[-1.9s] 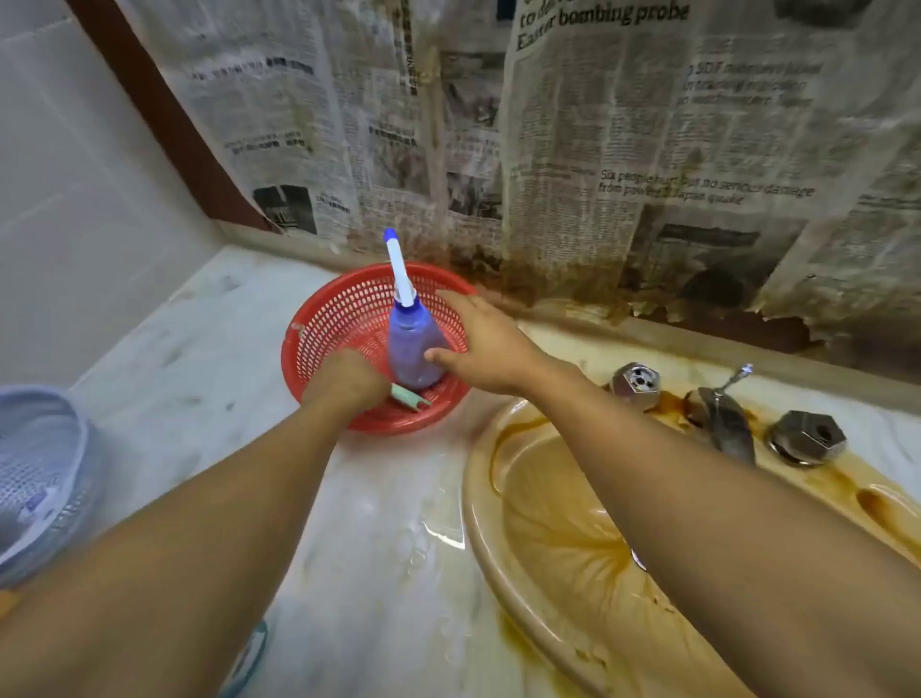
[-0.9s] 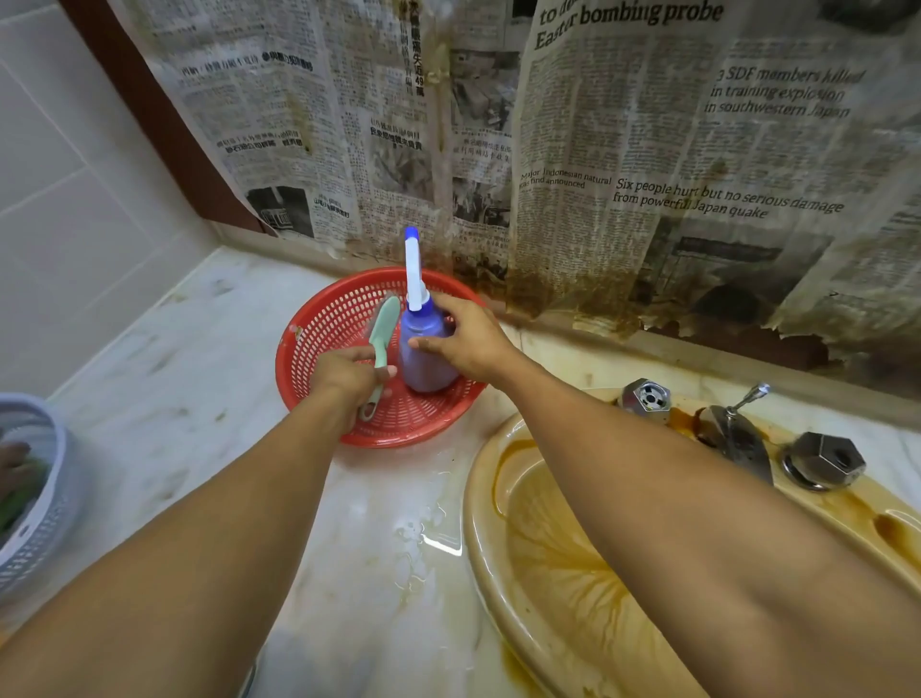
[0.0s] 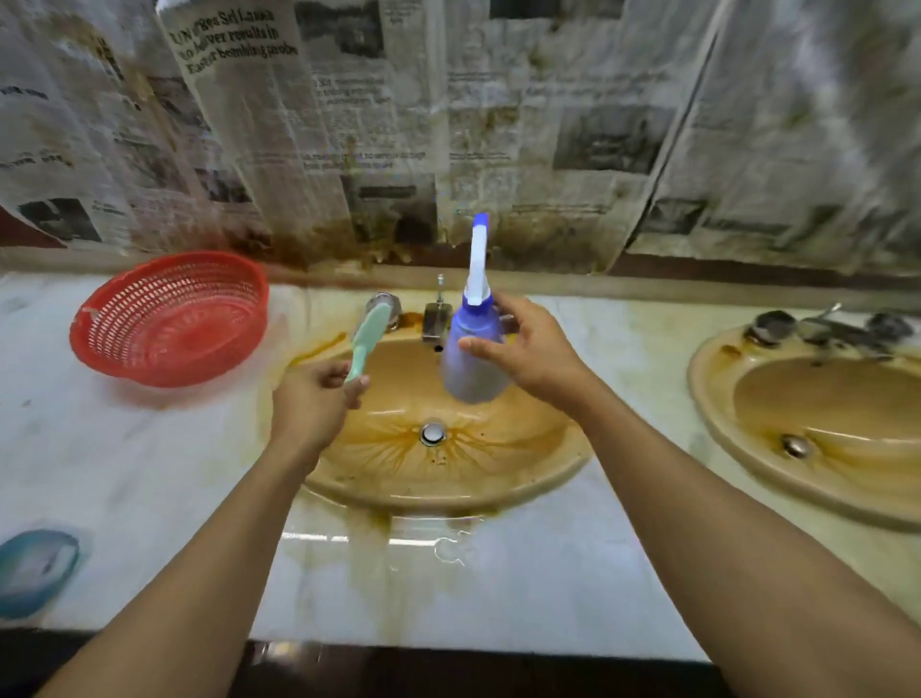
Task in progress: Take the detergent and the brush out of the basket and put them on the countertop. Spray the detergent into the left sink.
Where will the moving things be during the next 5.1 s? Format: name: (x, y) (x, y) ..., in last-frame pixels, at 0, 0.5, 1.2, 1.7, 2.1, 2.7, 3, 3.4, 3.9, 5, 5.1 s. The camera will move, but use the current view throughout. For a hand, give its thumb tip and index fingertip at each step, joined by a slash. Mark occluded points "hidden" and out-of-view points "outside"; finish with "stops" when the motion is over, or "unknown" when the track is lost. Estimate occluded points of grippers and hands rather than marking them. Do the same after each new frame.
purple spray bottle: (473, 338) (666, 467) (670, 527) (680, 549) (695, 541) (683, 547) (569, 533) (302, 514) (239, 503) (544, 538) (549, 537)
mint green scrub brush: (360, 354) (530, 470) (543, 526) (536, 560) (563, 549) (554, 548) (447, 545) (210, 555) (165, 534) (173, 544) (173, 544)
left hand: (367, 378)/(359, 367) (537, 494)/(526, 483) (554, 553)/(537, 540) (547, 596)/(526, 568) (576, 583)/(551, 559) (558, 580)/(540, 556) (452, 577)/(432, 557) (222, 579)/(206, 568) (186, 559)/(165, 549) (342, 482)/(300, 447) (342, 483)/(295, 448)
right hand: (459, 344)/(466, 303) (658, 474)/(664, 428) (664, 534)/(677, 485) (673, 554)/(688, 512) (693, 544)/(704, 485) (681, 532)/(698, 477) (558, 518)/(563, 486) (291, 504)/(288, 470) (208, 508)/(240, 415) (499, 450)/(500, 442) (502, 443)/(505, 439)

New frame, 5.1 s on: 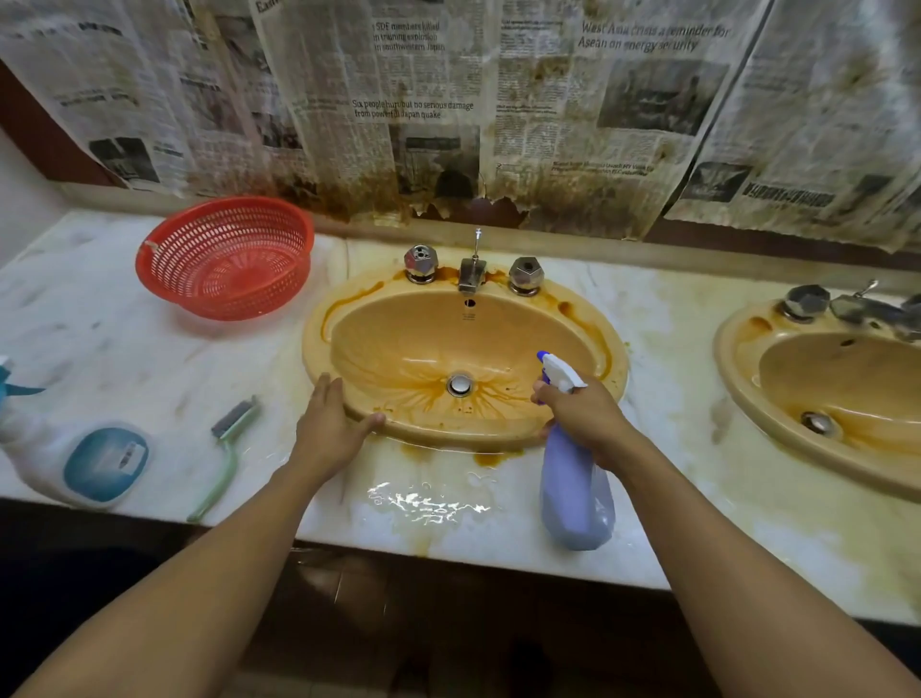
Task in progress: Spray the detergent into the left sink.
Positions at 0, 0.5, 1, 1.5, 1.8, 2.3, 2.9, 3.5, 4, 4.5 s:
purple spray bottle: (573, 469) (596, 485) (569, 491) (561, 499) (554, 499) (537, 503) (530, 483) (608, 477) (594, 453) (535, 437)
left hand: (380, 413)/(337, 380) (363, 438)/(333, 386) (364, 454)/(330, 400) stops
right hand: (534, 382)/(536, 381) (544, 398)/(540, 395) (515, 399)/(517, 408) (492, 404)/(495, 408) (491, 403)/(488, 406) (464, 415)/(476, 440) (464, 387)/(469, 409) (562, 379)/(564, 378) (551, 359)/(554, 358) (475, 342)/(491, 358)

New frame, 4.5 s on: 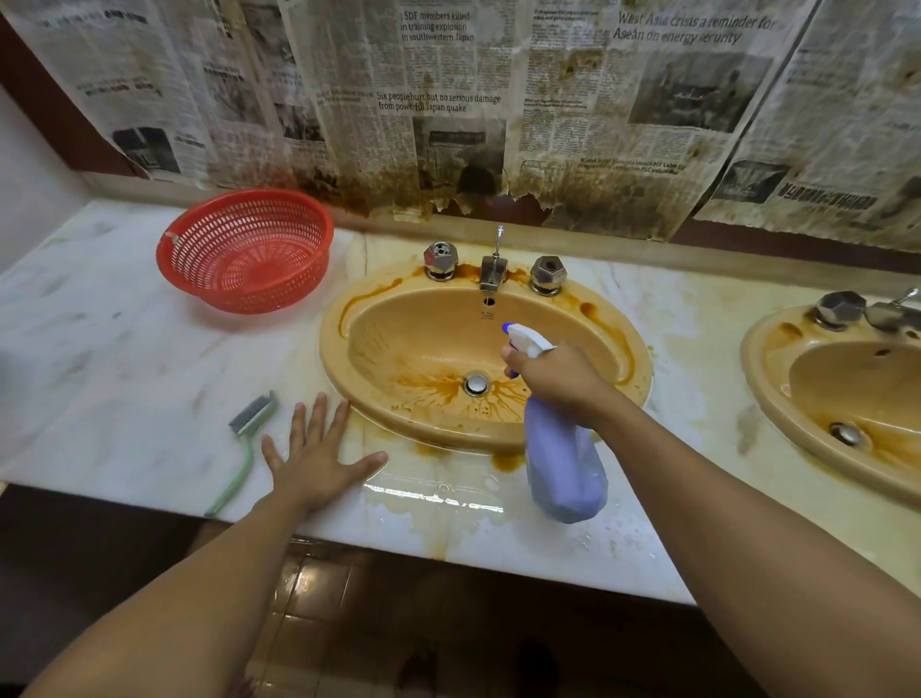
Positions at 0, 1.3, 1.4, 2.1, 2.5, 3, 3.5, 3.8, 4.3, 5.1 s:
purple spray bottle: (558, 443) (550, 467) (546, 466) (685, 483) (707, 491) (659, 483) (652, 476) (658, 477) (725, 508) (706, 454)
right hand: (499, 343)/(513, 360) (477, 377)/(480, 389) (467, 382)/(474, 399) (602, 399)/(603, 414) (638, 386)/(635, 393) (621, 380)/(622, 401) (617, 371)/(615, 388) (625, 371)/(623, 386) (652, 409)/(645, 419) (631, 378)/(632, 392)

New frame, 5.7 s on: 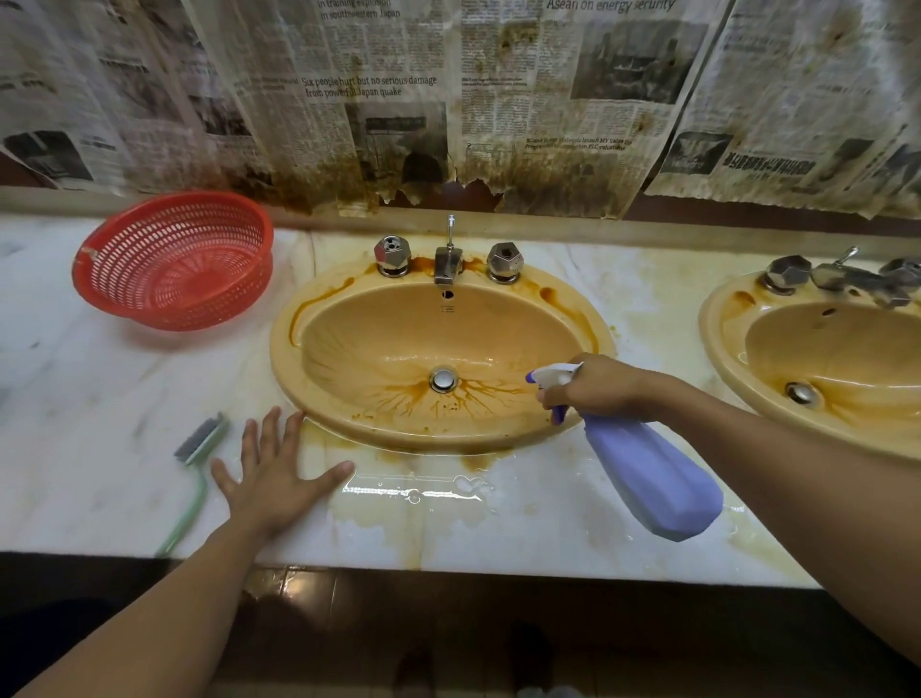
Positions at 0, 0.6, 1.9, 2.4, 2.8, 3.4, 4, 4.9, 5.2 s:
purple spray bottle: (636, 461) (576, 460) (517, 434) (571, 390) (557, 363) (518, 367) (546, 372) (605, 371) (653, 365)
left hand: (351, 461)/(298, 410) (350, 462)/(297, 409) (349, 459)/(295, 408) (342, 429)/(277, 389) stops
right hand: (540, 395)/(557, 412) (482, 397)/(496, 409) (424, 381)/(442, 397) (474, 371)/(492, 386) (458, 362)/(481, 373) (417, 370)/(439, 371) (450, 375)/(467, 370) (508, 371)/(533, 377) (550, 376)/(567, 362)

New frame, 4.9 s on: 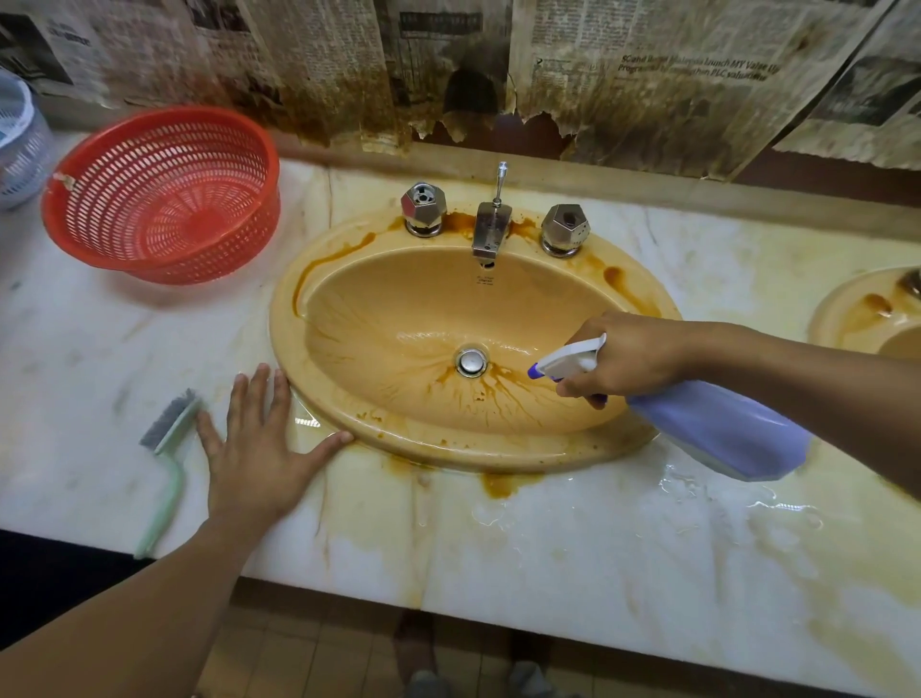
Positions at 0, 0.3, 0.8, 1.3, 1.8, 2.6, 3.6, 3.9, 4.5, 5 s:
purple spray bottle: (694, 414) (767, 417) (789, 415) (702, 410) (700, 401) (648, 488) (506, 528) (542, 512) (597, 543) (526, 528)
right hand: (556, 391)/(589, 404) (611, 402)/(637, 389) (631, 396)/(654, 382) (562, 406)/(585, 393) (568, 411)/(580, 396) (551, 381)/(583, 404) (467, 392)/(481, 428) (547, 378)/(535, 404) (590, 404)/(585, 426) (464, 406)/(477, 437)

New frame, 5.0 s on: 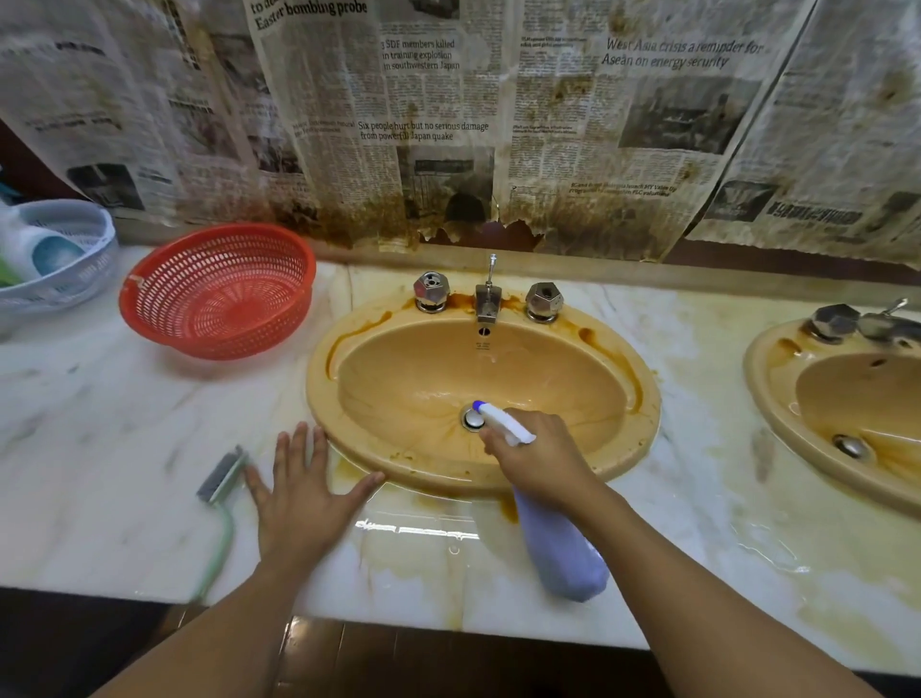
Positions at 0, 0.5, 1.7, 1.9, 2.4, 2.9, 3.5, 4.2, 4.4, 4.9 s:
purple spray bottle: (550, 525) (527, 514) (739, 558) (745, 550) (695, 496) (652, 462) (625, 451) (562, 440) (562, 430) (573, 405)
left hand: (375, 467)/(311, 424) (320, 487)/(313, 457) (388, 495)/(337, 454) (412, 491)/(339, 447) (408, 488)/(330, 446) (404, 487)/(330, 447) (375, 488)/(327, 444) (364, 488)/(320, 435) stops
right hand: (489, 429)/(501, 454) (476, 428)/(475, 437) (690, 430)/(695, 465) (696, 419)/(694, 455) (652, 381)/(654, 413) (608, 352)/(611, 380) (577, 344)/(584, 369) (523, 331)/(530, 352) (530, 327)/(529, 340) (554, 306)/(553, 332)

